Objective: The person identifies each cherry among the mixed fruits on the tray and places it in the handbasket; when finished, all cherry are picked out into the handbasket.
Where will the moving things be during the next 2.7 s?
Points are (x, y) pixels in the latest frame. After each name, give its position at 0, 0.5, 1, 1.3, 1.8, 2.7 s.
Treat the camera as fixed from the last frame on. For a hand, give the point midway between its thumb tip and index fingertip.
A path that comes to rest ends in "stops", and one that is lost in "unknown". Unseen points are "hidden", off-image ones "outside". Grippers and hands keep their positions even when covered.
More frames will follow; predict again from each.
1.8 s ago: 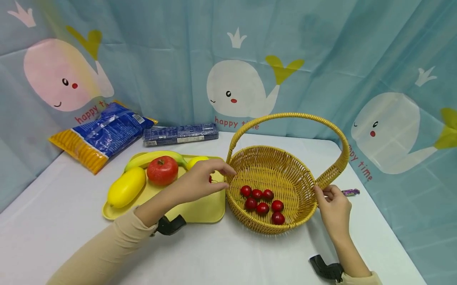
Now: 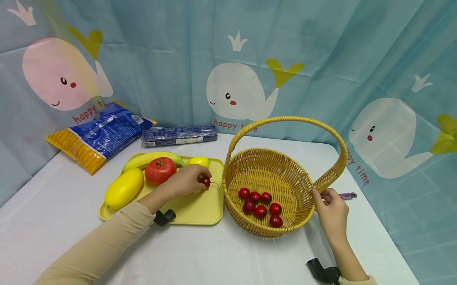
dark red cherry with stem: (205, 182) (208, 176) (222, 183) (240, 187) (257, 183) (254, 188)
left hand: (203, 185) (205, 180) (220, 187) (238, 190) (256, 185) (251, 189)

